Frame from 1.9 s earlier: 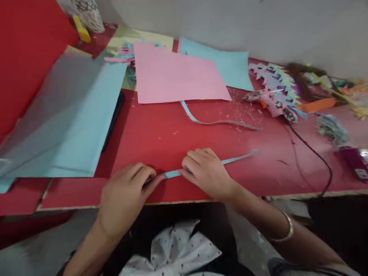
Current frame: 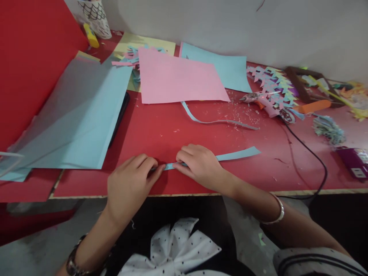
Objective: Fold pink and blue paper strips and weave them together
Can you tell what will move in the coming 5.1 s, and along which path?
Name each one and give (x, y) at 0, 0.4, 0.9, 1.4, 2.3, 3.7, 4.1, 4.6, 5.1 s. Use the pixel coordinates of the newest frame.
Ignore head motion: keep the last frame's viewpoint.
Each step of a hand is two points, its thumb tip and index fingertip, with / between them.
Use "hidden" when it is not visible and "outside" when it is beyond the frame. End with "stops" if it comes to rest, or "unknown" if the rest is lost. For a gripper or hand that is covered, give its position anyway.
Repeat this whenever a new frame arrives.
light blue paper strip: (198, 162) (199, 161) (197, 162) (198, 162) (195, 162) (193, 165) (194, 164) (192, 164) (190, 164)
left hand: (161, 164)/(153, 171) (161, 164)/(152, 171) (158, 165)/(150, 170) (153, 166)/(146, 169) (164, 187)/(167, 169) (187, 165)/(185, 167) (194, 164)/(187, 167) (193, 163)/(183, 167) (191, 162)/(182, 165)
right hand: (172, 165)/(180, 165) (172, 164)/(180, 164) (172, 164)/(179, 163) (171, 164)/(179, 163) (176, 163)/(182, 162) (208, 164)/(206, 166) (210, 163)/(210, 165) (208, 160)/(212, 164) (206, 160)/(213, 161)

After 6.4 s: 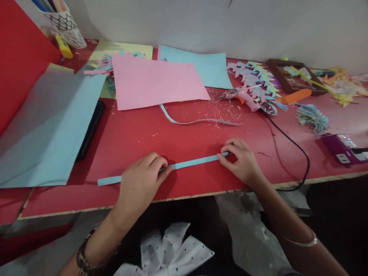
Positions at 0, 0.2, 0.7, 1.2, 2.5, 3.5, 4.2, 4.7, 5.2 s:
light blue paper strip: (173, 167) (173, 167) (173, 166) (174, 167) (169, 167) (165, 165) stops
left hand: (171, 165)/(162, 169) (171, 165)/(161, 169) (170, 166)/(161, 169) (172, 167)/(171, 166) (157, 167)/(148, 174) (148, 166)/(143, 170) (141, 166)/(136, 171) (130, 168)/(127, 171) (128, 168)/(126, 173)
right hand: (219, 153)/(222, 157) (220, 153)/(223, 157) (232, 154)/(233, 157) (186, 167)/(183, 169) (174, 163)/(181, 168) (172, 163)/(180, 165) (151, 166)/(158, 168) (158, 164)/(162, 168) (189, 159)/(191, 165)

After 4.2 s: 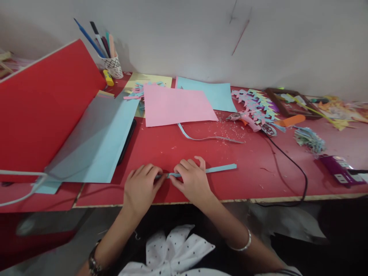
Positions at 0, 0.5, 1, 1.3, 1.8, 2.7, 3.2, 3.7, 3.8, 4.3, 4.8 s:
left hand: (164, 173)/(159, 177) (155, 173)/(151, 176) (154, 174)/(150, 178) (154, 174)/(149, 178) (191, 178)/(191, 175) (198, 172)/(191, 173) (197, 172)/(190, 172) (193, 173)/(188, 172) (188, 173)/(182, 173) (159, 172)/(155, 174) (151, 172)/(148, 173)
right hand: (171, 173)/(177, 176) (177, 172)/(180, 176) (202, 169)/(203, 175) (216, 169)/(217, 173) (205, 173)/(204, 175) (216, 169)/(217, 174) (227, 169)/(228, 174) (202, 169)/(201, 169) stops

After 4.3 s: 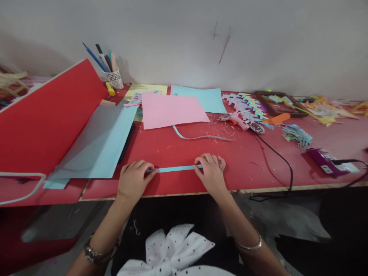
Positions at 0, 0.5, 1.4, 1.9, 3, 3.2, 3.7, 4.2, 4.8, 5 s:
light blue paper strip: (174, 169) (175, 168) (178, 172) (177, 171) (179, 172) (180, 171) (182, 172) (175, 173) (170, 174) (170, 175)
left hand: (155, 169)/(152, 171) (148, 169)/(146, 170) (159, 174)/(156, 176) (156, 173)/(153, 176) (147, 174)/(146, 177) (145, 174)/(145, 175) (143, 176)/(145, 174) (133, 181)/(138, 175) (109, 190)/(116, 184) (130, 188)/(136, 180)
right hand: (197, 164)/(195, 166) (197, 165)/(195, 165) (166, 172)/(168, 175) (160, 172)/(167, 173) (208, 164)/(210, 168) (218, 163)/(219, 166) (228, 163)/(223, 159) (184, 173)/(181, 171) (185, 172)/(181, 172) (184, 175)/(181, 172)

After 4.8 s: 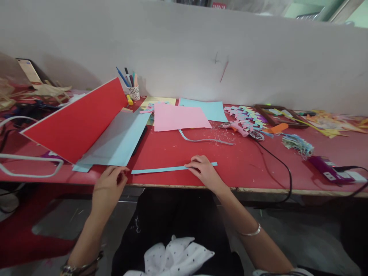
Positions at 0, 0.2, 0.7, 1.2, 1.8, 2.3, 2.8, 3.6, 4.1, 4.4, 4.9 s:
light blue paper strip: (175, 169) (175, 168) (178, 169) (179, 165) (173, 163) (175, 163) (174, 160) (191, 157) (186, 163) (173, 158) (174, 159)
left hand: (123, 175)/(129, 172) (141, 174)/(145, 170) (173, 167)/(173, 170) (175, 165)/(171, 172) (172, 163)/(169, 176) (173, 161)/(171, 176) (176, 158)/(173, 163) (183, 155)/(182, 144) (185, 159)/(178, 166) (169, 154)/(163, 165) (176, 157)/(173, 163)
right hand: (188, 167)/(184, 168) (187, 170)/(184, 168) (182, 171)/(179, 169) (181, 166)/(180, 164) (202, 160)/(201, 164) (204, 154)/(201, 151) (182, 161)/(185, 167) (201, 157)/(202, 162) (194, 160)/(193, 164) (222, 152)/(221, 155) (185, 158)/(187, 163)

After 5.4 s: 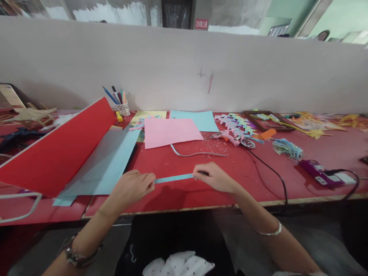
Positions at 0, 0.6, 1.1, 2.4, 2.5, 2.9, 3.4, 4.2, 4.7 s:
light blue paper strip: (164, 180) (179, 189) (175, 191) (169, 184) (169, 183) (200, 171) (184, 180) (171, 182) (170, 182)
left hand: (148, 178)/(147, 186) (183, 190)/(176, 197) (176, 191)/(173, 202) (161, 180)/(156, 190) (154, 179)/(150, 189) (132, 176)/(133, 186) (177, 180)/(171, 191) (163, 181)/(158, 195) (170, 183)/(168, 190)
right hand: (192, 174)/(198, 182) (195, 183)/(192, 189) (197, 182)/(197, 188) (184, 182)/(190, 188) (193, 178)/(198, 185) (214, 171)/(219, 178) (194, 179)/(192, 179) (217, 171)/(218, 176) (178, 185)/(182, 187)

